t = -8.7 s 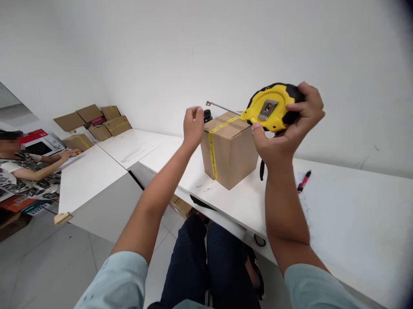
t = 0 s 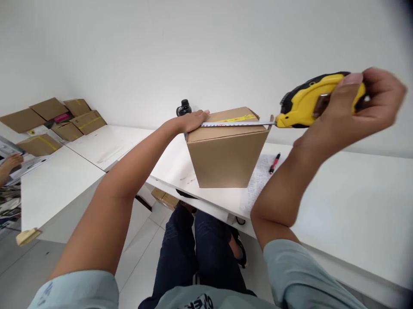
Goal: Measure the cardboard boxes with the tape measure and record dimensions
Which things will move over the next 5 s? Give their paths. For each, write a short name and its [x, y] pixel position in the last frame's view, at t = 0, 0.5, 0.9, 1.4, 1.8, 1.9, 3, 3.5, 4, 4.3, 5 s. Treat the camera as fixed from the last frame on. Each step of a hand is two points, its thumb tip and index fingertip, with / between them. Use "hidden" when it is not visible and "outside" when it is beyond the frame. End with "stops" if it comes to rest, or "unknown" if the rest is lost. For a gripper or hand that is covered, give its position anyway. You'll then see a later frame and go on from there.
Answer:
yellow and black tape measure: [316, 101] [306, 102] [298, 103] [288, 104] [295, 109] [293, 110] hidden hidden [258, 116] [235, 122] [232, 123]
brown cardboard box: [226, 148] [222, 148] [223, 149] [216, 153] [222, 154] [224, 155] [190, 163] [188, 155] [196, 163] [205, 166] [207, 165]
left hand: [211, 111]/[207, 118] [208, 113]/[204, 120] [207, 112]/[204, 121] [188, 104]/[191, 109] [202, 146]/[199, 111] [200, 151]/[198, 106] [181, 204]/[149, 175] [193, 174]/[175, 158] [179, 187]/[171, 163] [178, 180]/[163, 153] [179, 175]/[173, 159]

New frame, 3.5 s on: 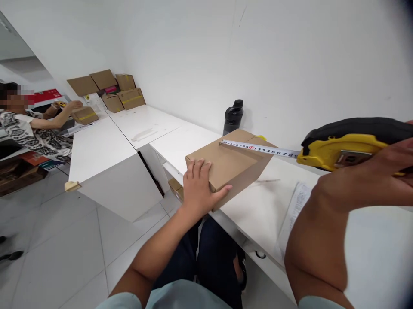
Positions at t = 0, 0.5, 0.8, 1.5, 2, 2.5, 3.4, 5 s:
yellow and black tape measure: hidden [354, 146] [356, 146] [342, 147] outside [404, 154] [339, 145] [314, 145]
brown cardboard box: [231, 165] [239, 177] [248, 183] [249, 182] [256, 169] [252, 168] [250, 170] [248, 166]
left hand: [231, 187]/[213, 162] [211, 195]/[208, 165] [212, 187]/[202, 152] [211, 180]/[213, 164] [215, 177]/[216, 162] [218, 169]/[220, 161] [228, 171]/[226, 163] [232, 169]/[230, 164]

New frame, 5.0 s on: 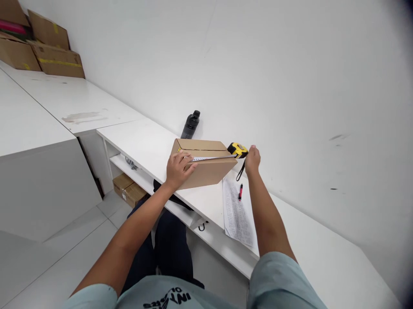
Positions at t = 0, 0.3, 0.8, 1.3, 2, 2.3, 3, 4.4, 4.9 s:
red and black pen: [241, 191] [241, 191] [243, 182] [266, 191] [259, 191] [257, 196] [257, 197] [253, 195] [253, 195]
sheet of paper with handwriting: [237, 210] [237, 210] [237, 210] [237, 210] [237, 210] [233, 206] [227, 218] [224, 217] [224, 217]
right hand: [252, 145]/[245, 146] [245, 176]/[246, 176] [241, 187]/[238, 183] [269, 188]/[262, 192] [262, 190]/[256, 188] [254, 192]/[254, 193] [259, 188]/[260, 190] [238, 187]/[240, 195] [239, 187]/[238, 195]

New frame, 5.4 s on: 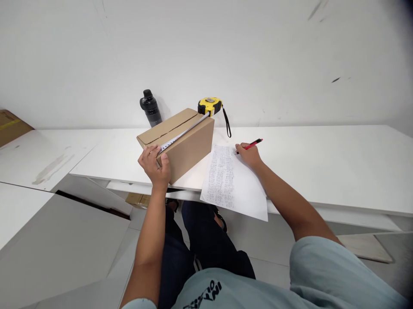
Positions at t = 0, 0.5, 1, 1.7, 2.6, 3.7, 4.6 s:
red and black pen: [250, 146] [249, 145] [250, 145] [251, 146] [245, 151] hidden [225, 148]

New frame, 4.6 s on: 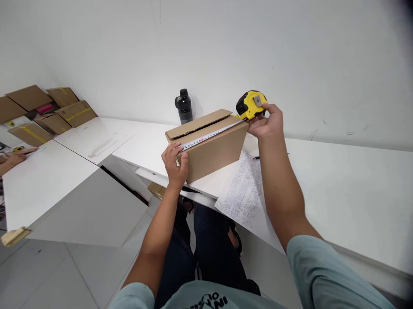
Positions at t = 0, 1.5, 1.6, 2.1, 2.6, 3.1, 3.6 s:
yellow and black tape measure: [251, 105] [262, 109] [264, 108] [257, 102] [328, 65] [343, 65] [322, 100]
left hand: [185, 153]/[183, 148] [183, 154]/[182, 148] [182, 154]/[181, 149] [177, 159]/[156, 145] [185, 159]/[177, 146] [184, 140]/[183, 150] [212, 104]/[206, 118]
right hand: [264, 104]/[259, 105] [270, 104]/[264, 103] [271, 106]/[267, 103] [265, 101]/[267, 99] [309, 84]/[348, 66] [327, 97]/[379, 67] [314, 119]/[380, 93]

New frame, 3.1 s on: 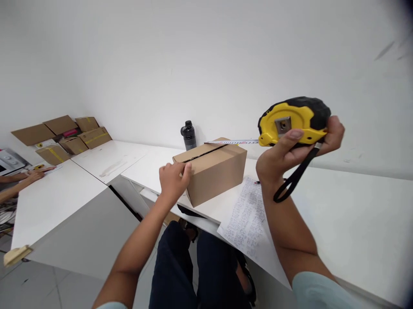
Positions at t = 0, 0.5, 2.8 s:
yellow and black tape measure: [294, 122] [294, 142] [265, 133]
left hand: [188, 165]/[188, 173] [214, 135]/[209, 145] [206, 139]/[203, 142]
right hand: [295, 138]/[329, 118] [290, 153]/[336, 136] [290, 137]/[324, 110]

